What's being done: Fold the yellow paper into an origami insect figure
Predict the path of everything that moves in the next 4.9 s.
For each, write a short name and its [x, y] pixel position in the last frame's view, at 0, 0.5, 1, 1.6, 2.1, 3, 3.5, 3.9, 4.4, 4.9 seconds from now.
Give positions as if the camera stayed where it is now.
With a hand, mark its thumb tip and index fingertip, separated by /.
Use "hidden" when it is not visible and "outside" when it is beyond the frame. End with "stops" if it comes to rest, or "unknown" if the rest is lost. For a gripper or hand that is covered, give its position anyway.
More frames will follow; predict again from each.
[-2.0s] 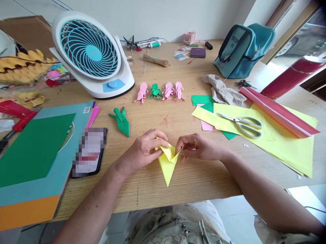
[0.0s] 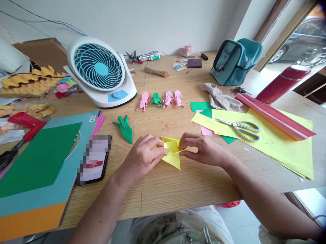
folded yellow origami paper: [172, 152] [171, 151] [174, 158] [176, 161] [179, 162] [179, 164] [181, 160] [183, 160] [181, 161] [182, 162]
left hand: [164, 152]/[168, 153] [162, 149]/[162, 149] [164, 150]/[167, 152] [164, 151]/[167, 153] [168, 153]/[169, 153] [164, 155]/[162, 155] [163, 156]/[162, 157] [165, 157]/[164, 157] [164, 159]/[167, 159] [162, 158]/[164, 160]
right hand: [182, 154]/[178, 153] [181, 151]/[178, 150] [184, 154]/[183, 155] [189, 155]/[187, 155] [189, 156]/[195, 157] [189, 154]/[195, 157] [187, 149]/[190, 152] [189, 147]/[192, 149] [178, 161]/[181, 158] [181, 156]/[186, 159]

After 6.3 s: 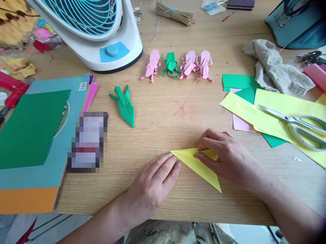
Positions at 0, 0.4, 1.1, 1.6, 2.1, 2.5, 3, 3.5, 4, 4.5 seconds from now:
left hand: [172, 178]/[182, 164] [171, 180]/[181, 164] [170, 177]/[180, 164] [170, 178]/[180, 164] [170, 177]/[179, 164] [170, 179]/[179, 164] [174, 176]/[183, 162] [182, 178]/[185, 154] [181, 176]/[183, 154] [182, 178]/[187, 153]

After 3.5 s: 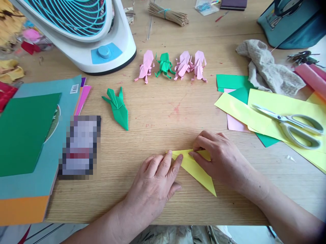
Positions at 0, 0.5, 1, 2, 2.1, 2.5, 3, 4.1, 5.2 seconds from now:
folded yellow origami paper: [192, 165] [192, 165] [192, 164] [197, 163] [197, 163] [196, 161] [195, 159] [195, 158] [197, 156]
left hand: [177, 180]/[181, 156] [177, 179]/[178, 156] [178, 180]/[182, 155] [191, 187]/[188, 155] [192, 189]/[188, 155] [191, 189]/[190, 156] [190, 185]/[189, 157] [195, 187]/[190, 156] [200, 195]/[199, 159]
right hand: [194, 151]/[197, 154] [193, 151]/[198, 154] [193, 151]/[197, 154] [204, 147]/[202, 148] [205, 146]/[203, 148] [207, 177]/[199, 160] [198, 187]/[198, 160] [198, 179]/[200, 157] [206, 184]/[203, 160]

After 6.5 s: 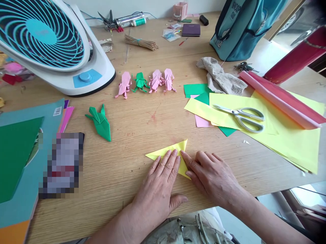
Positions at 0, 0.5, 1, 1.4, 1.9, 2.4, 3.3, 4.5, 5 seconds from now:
folded yellow origami paper: [176, 152] [176, 152] [177, 151] [177, 151] [177, 152] [174, 151] [166, 154] [160, 140] [163, 145]
left hand: [185, 195]/[180, 158] [188, 195]/[180, 158] [187, 194]/[180, 158] [187, 194]/[180, 159] [183, 191]/[180, 159] [188, 195]/[181, 158] [164, 172]/[155, 154] [165, 138]/[161, 141] [165, 138]/[157, 144]
right hand: [185, 172]/[182, 153] [186, 169]/[183, 151] [187, 165]/[183, 149] [189, 160]/[185, 145] [191, 151]/[189, 136] [183, 178]/[175, 155] [176, 167]/[183, 159] [163, 145]/[169, 146] [166, 146]/[175, 150]

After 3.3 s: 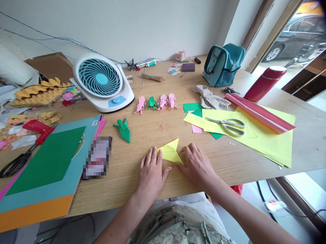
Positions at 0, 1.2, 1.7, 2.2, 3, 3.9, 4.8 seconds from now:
folded yellow origami paper: [170, 152] [166, 139] [168, 142] [167, 152] [165, 155] [172, 138] [177, 135]
left hand: [168, 165]/[162, 152] [169, 138]/[166, 141] [169, 136]/[164, 142] [172, 141]/[165, 147] [172, 140]/[165, 146] [169, 135]/[169, 145] [169, 137]/[165, 143]
right hand: [178, 161]/[183, 156] [167, 140]/[172, 144] [169, 141]/[176, 147] [168, 148]/[177, 151] [168, 152]/[178, 154] [172, 136]/[180, 144] [175, 133]/[175, 136]

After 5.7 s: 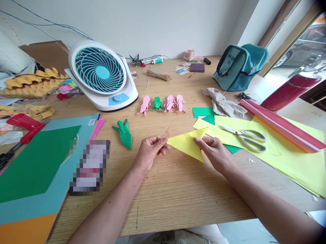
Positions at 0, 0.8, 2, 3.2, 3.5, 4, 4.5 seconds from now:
folded yellow origami paper: [190, 144] [185, 146] [178, 150] [180, 146] stops
left hand: [169, 139]/[166, 145] [180, 148]/[174, 150] [183, 151]/[181, 150] [167, 136]/[165, 143] [163, 136]/[157, 135] [177, 149]/[175, 147] [180, 151]/[180, 149]
right hand: [193, 140]/[196, 151] [189, 143]/[195, 157] [180, 158]/[196, 167] [186, 149]/[191, 164] [187, 147]/[191, 163] [183, 153]/[190, 164] [186, 150]/[188, 154]

